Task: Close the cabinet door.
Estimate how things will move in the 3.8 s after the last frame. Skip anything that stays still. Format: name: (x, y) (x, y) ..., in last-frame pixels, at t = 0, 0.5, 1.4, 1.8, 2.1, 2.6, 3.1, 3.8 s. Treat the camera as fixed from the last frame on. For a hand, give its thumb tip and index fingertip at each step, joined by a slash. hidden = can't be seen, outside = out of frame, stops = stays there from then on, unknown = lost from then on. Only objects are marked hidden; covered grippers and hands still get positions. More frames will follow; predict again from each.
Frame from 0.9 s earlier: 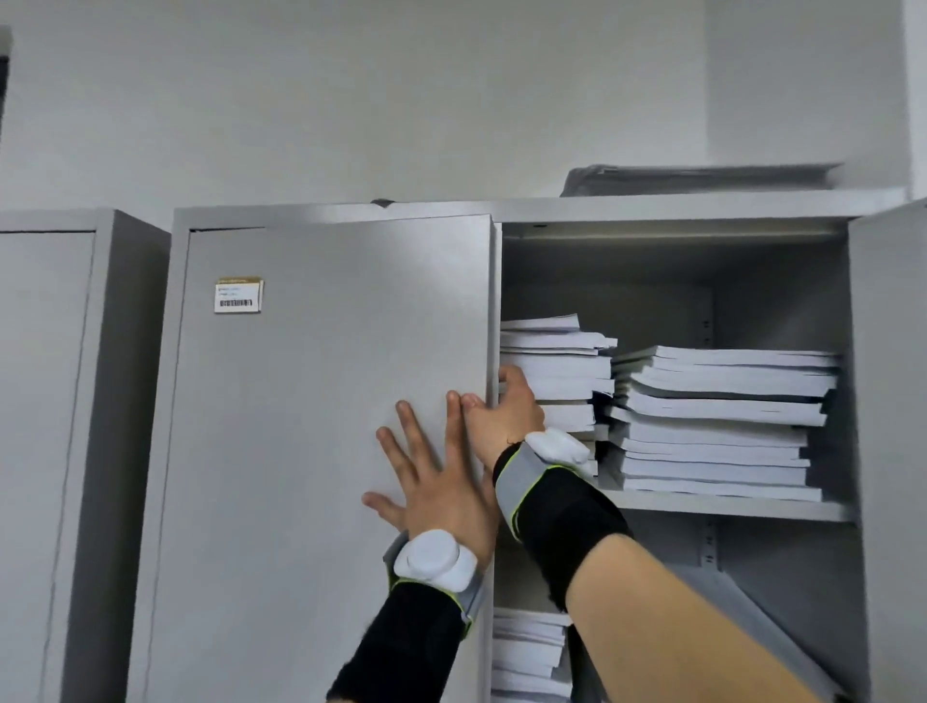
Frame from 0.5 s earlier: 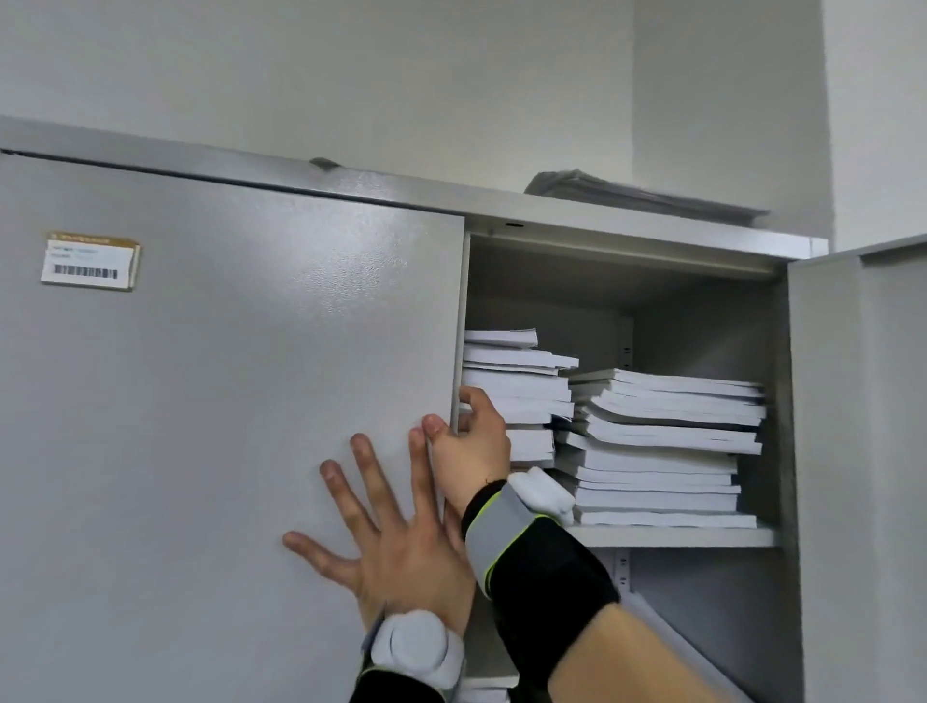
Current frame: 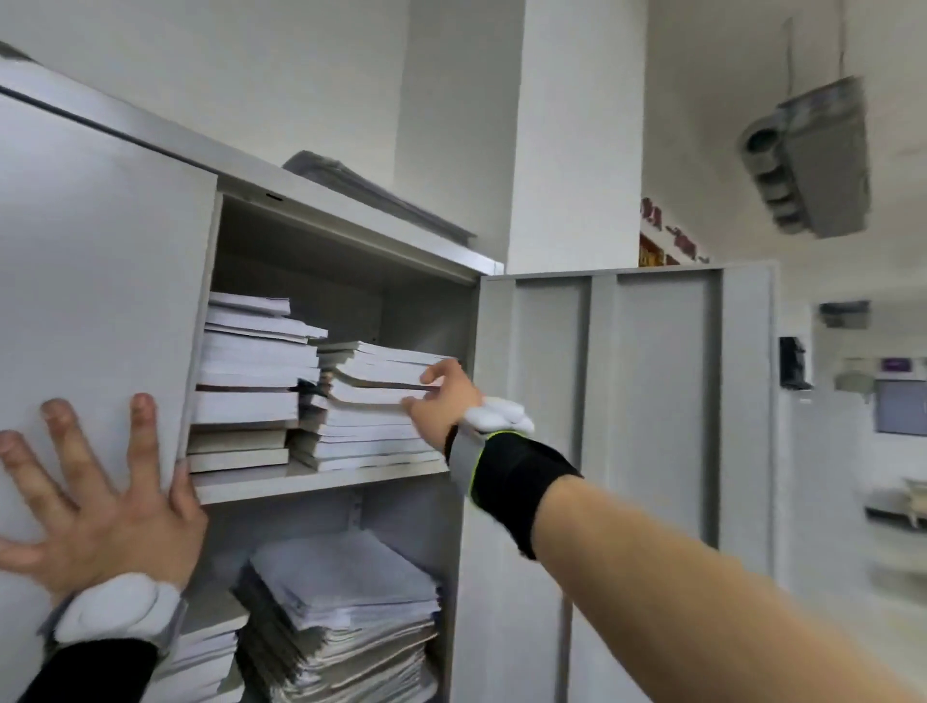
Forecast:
plain grey metal cabinet door: (623, 486) (620, 537) (781, 639) (520, 508) (411, 474) (370, 458) (344, 519) (344, 519)
left hand: (171, 464)/(127, 408) (263, 496)/(212, 394) (697, 447)/(665, 336) (364, 421)/(340, 305) (237, 412)/(232, 334) (204, 430)/(199, 367) (201, 427)/(197, 367) (215, 472)/(210, 413)
right hand: (402, 395)/(420, 382) (727, 457)/(773, 461) (701, 569)/(677, 509) (325, 548)/(426, 439) (188, 537)/(276, 457) (223, 520)/(257, 450) (234, 465)/(252, 430) (232, 471)/(250, 416)

